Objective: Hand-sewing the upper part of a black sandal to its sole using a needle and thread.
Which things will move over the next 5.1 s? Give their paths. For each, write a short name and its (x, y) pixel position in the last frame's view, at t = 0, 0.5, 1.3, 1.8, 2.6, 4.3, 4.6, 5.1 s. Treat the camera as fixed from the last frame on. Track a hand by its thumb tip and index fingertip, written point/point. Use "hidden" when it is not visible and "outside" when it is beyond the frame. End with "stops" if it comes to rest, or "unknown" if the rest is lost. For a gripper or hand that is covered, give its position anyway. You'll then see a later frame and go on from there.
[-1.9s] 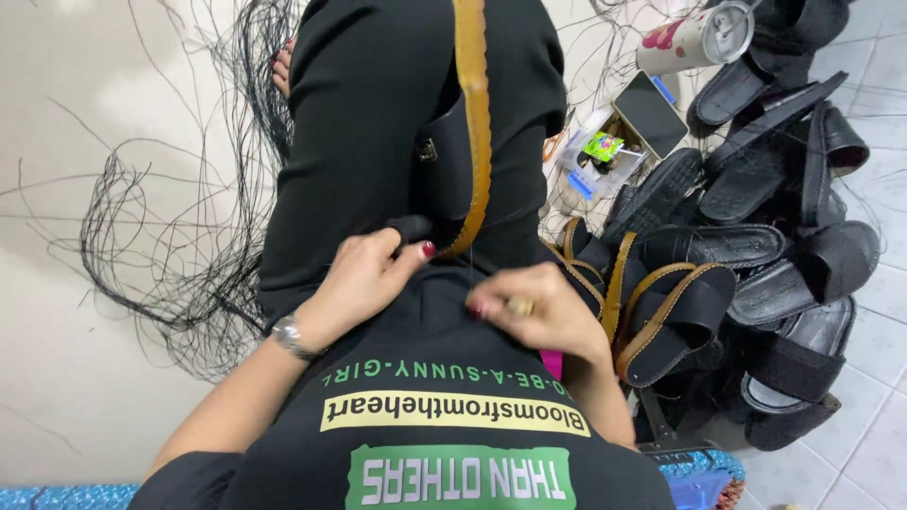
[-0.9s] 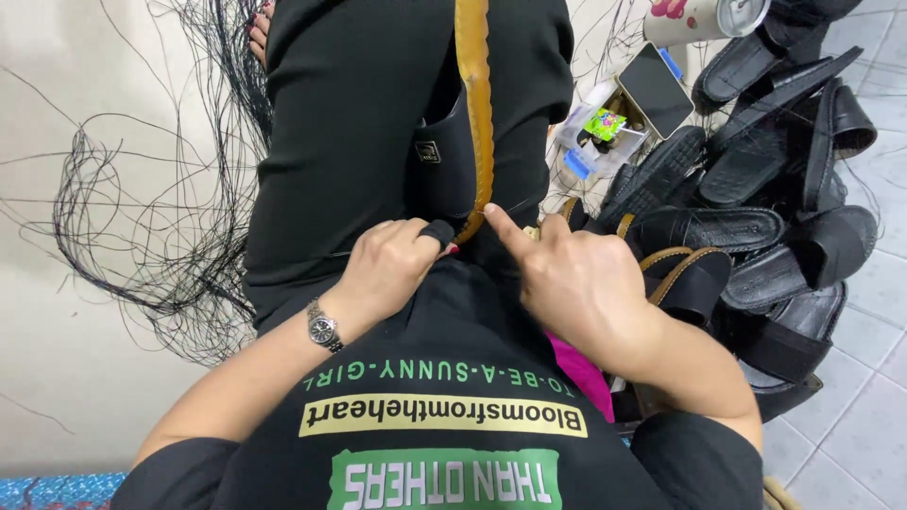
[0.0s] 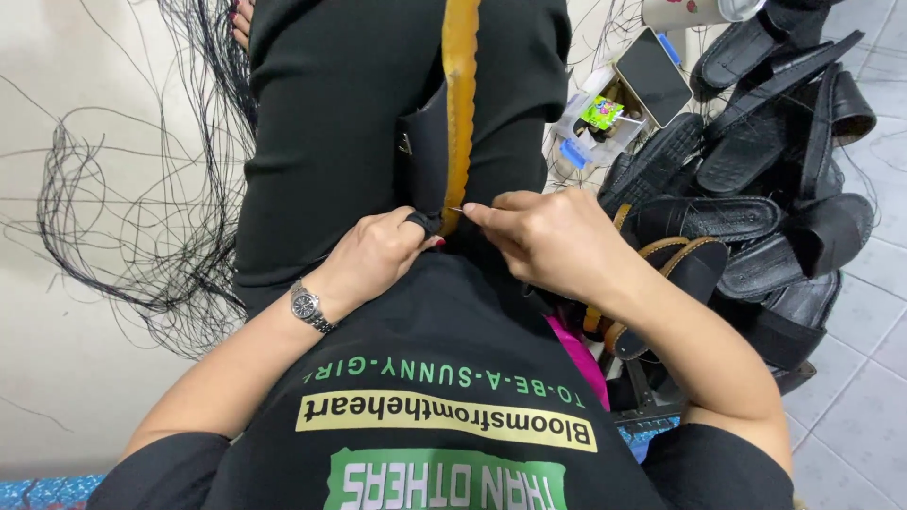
black sandal with tan sole: (445, 120) (450, 129) (441, 124) (430, 112) (447, 115) (470, 112) (476, 103) (463, 70)
wooden-handled sewing awl: (499, 217) (536, 254) (487, 223) (479, 234) (535, 244) (643, 202) (537, 237) (518, 225)
left hand: (438, 235)/(404, 249) (430, 254)/(389, 277) (416, 248)/(420, 230) (441, 237)/(412, 214) (438, 215)/(430, 198) (436, 296)/(401, 300) (440, 245)/(389, 272) (458, 256)/(410, 250)
right hand: (493, 226)/(468, 215) (483, 318)/(464, 298) (485, 221)/(486, 223) (498, 248)/(463, 209) (479, 257)/(487, 254) (634, 200)/(660, 193) (491, 233)/(501, 242) (483, 213)/(508, 194)

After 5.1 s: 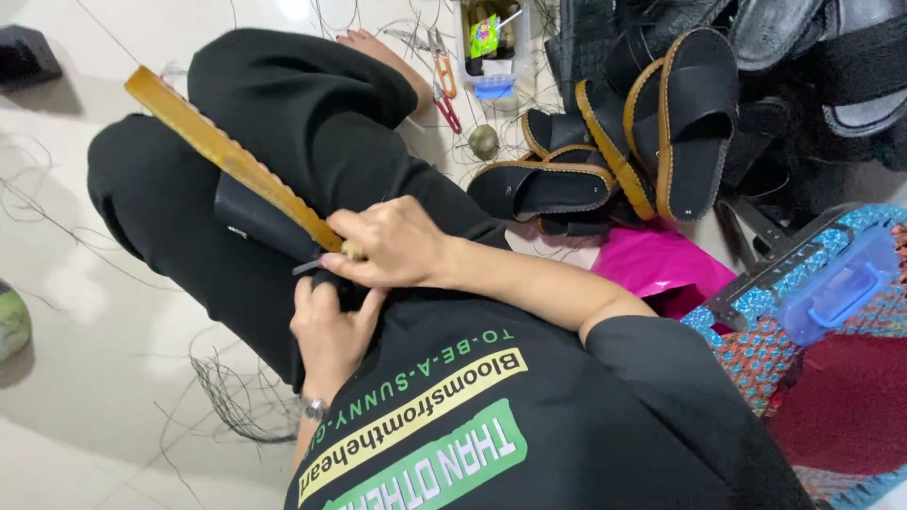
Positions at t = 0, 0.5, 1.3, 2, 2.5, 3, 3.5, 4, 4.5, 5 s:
black sandal with tan sole: (244, 177) (269, 202) (290, 186) (275, 203) (275, 203) (275, 203) (266, 215) (262, 223) (239, 240) (239, 240)
wooden-handled sewing awl: (349, 252) (541, 85) (374, 262) (369, 295) (361, 369) (339, 256) (339, 261) (331, 270) (352, 251) (332, 267)
black sewing thread: hidden (377, 231) (370, 247) (361, 265) (339, 289) (326, 302) (309, 326) (288, 356) (304, 310) (343, 301)
left hand: (381, 287)/(339, 313) (382, 285)/(340, 319) (382, 290)/(361, 318) (295, 348)/(290, 337) (311, 359)/(295, 309) (129, 452)/(147, 480) (352, 285)/(346, 319) (343, 289)/(352, 318) (296, 338)/(282, 367) (338, 321)/(343, 302)
right hand: (328, 261)/(341, 229) (530, 116)/(536, 117) (356, 260)/(378, 271) (359, 298)/(371, 280) (388, 355)/(367, 350) (368, 252)/(321, 254) (373, 253)/(333, 249) (370, 262)/(327, 255) (344, 325)/(310, 318) (334, 278)/(305, 268)

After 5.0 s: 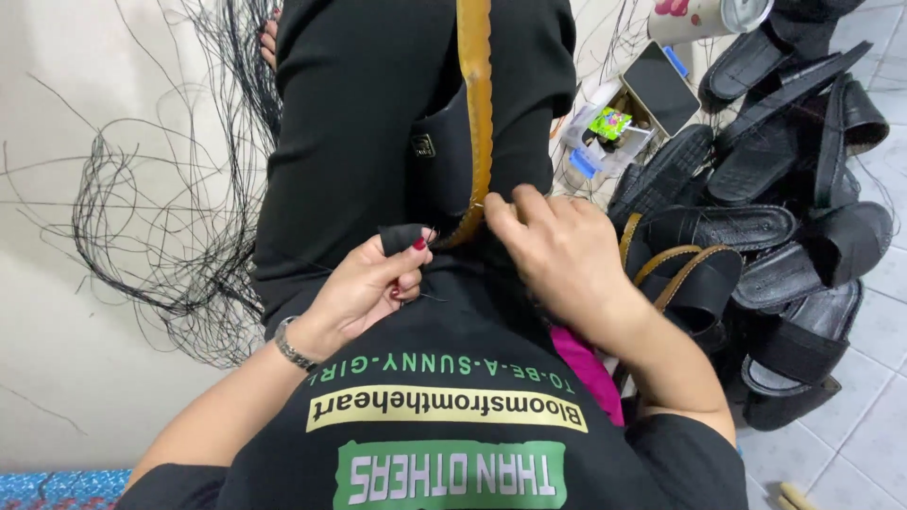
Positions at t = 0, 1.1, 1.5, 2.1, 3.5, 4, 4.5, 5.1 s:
black sandal with tan sole: (461, 125) (466, 97) (468, 92) (468, 113) (472, 110) (472, 110) (505, 108) (422, 179)
wooden-handled sewing awl: (513, 213) (551, 217) (558, 215) (565, 234) (579, 168) (558, 165) (580, 246) (553, 228)
black sewing thread: (437, 237) (486, 204) (498, 199) (514, 205) hidden (497, 190) hidden hidden
left hand: (421, 250)/(432, 236) (457, 219)/(438, 191) (480, 199)/(450, 187) (459, 240)/(450, 219) (428, 278)/(433, 243) (400, 267)/(371, 284) (435, 135)/(466, 116) (440, 218)/(433, 173)
right hand: (504, 222)/(494, 195) (503, 227)/(507, 223) (507, 227)/(508, 224) (550, 245)/(536, 237) (542, 173)/(541, 181) (531, 144)/(539, 155) (529, 234)/(577, 167) (511, 218)/(533, 183)

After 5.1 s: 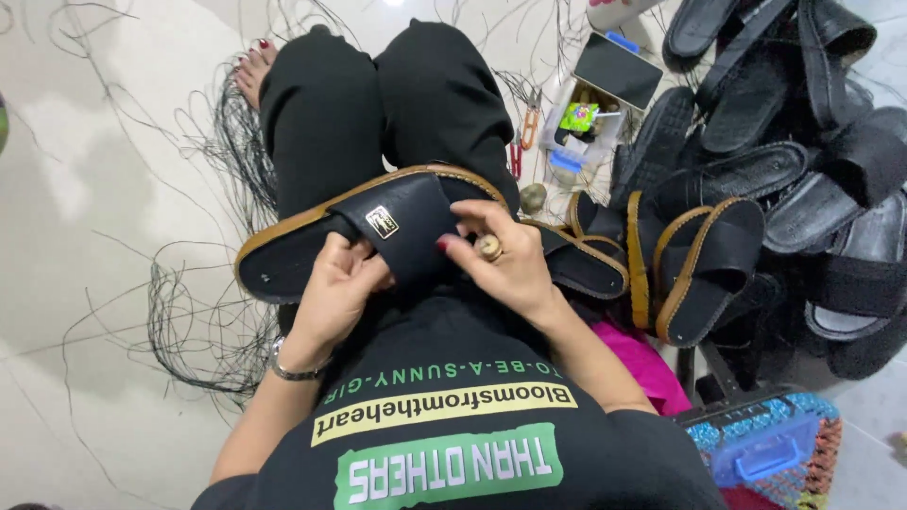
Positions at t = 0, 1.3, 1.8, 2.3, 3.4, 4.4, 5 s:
black sandal with tan sole: (371, 231) (397, 141) (393, 155) (398, 194) (413, 189) (391, 181) (387, 157)
wooden-handled sewing awl: (488, 246) (416, 148) (404, 167) (575, 232) (482, 272) (474, 292) (474, 292)
black sewing thread: hidden hidden (335, 215) (313, 241) hidden (332, 240) (356, 240)
right hand: (448, 248)/(457, 211) (397, 146)/(388, 69) (387, 163)/(380, 91) (567, 253)/(571, 199) (494, 286)/(457, 251) (417, 225)/(405, 149) (377, 243)/(350, 192)

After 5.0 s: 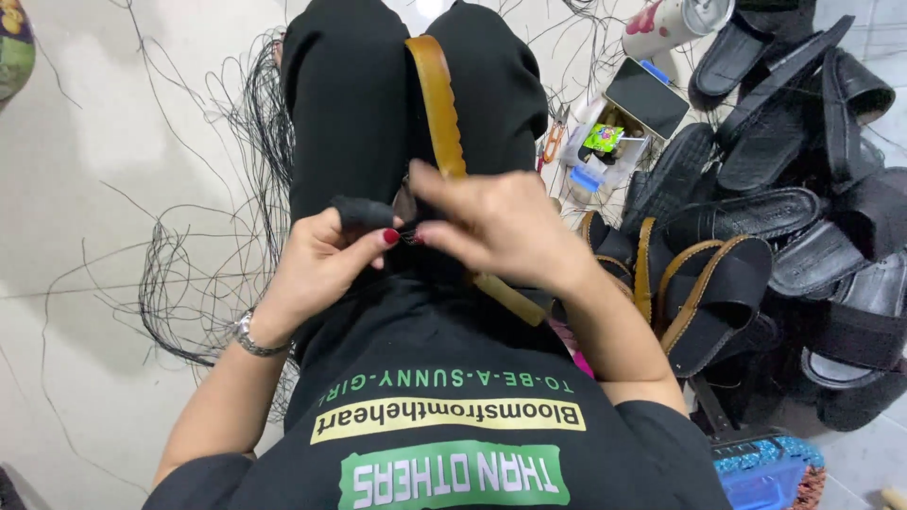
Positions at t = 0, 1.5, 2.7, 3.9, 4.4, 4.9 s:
black sandal with tan sole: (437, 149) (442, 182) (454, 177) (444, 171) stops
wooden-handled sewing awl: (507, 297) (527, 291) (490, 286) (578, 247) (553, 257) (539, 270)
black sewing thread: (404, 229) (390, 203) hidden (365, 201) (354, 204) (349, 216)
left hand: (397, 235)/(400, 221) (383, 203)/(371, 205) (420, 234)/(404, 237) (320, 185)/(335, 171) (303, 184)/(308, 177) (299, 215)/(300, 176)
right hand: (426, 236)/(406, 180) (520, 304)/(490, 273) (487, 294)/(484, 266) (558, 237)/(556, 244) (539, 247)/(534, 235) (839, 281)/(858, 274)

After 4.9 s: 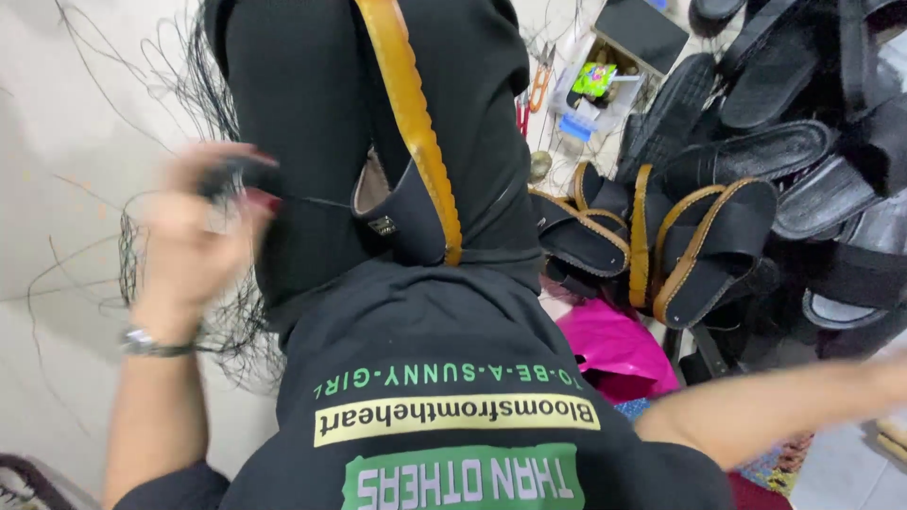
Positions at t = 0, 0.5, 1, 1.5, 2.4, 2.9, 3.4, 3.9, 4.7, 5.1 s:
black sandal with tan sole: (410, 142) (410, 142) (410, 142) (421, 148) (423, 146) (421, 139) (557, 203) (488, 119) (430, 138) (428, 135)
wooden-handled sewing awl: (528, 247) (512, 262) (509, 256) (515, 250) (499, 261) (491, 248) hidden hidden (527, 272) (517, 253)
left hand: (259, 204)/(252, 160) (355, 233)/(332, 230) (123, 172)/(98, 214) (421, 208)/(367, 214) (426, 209)/(386, 224) (425, 210)/(386, 220) (393, 295)/(362, 299) (324, 299)/(333, 296) (459, 182)/(397, 172) (452, 173)/(398, 191)
right hand: (856, 236)/(877, 227) (480, 251)/(482, 252) (511, 267)/(480, 232) (510, 263)/(470, 235) (503, 274)/(472, 241) (485, 269)/(460, 227) (571, 225)/(632, 170) (493, 149)/(573, 64) (545, 293)/(509, 252) (508, 259)/(468, 230)

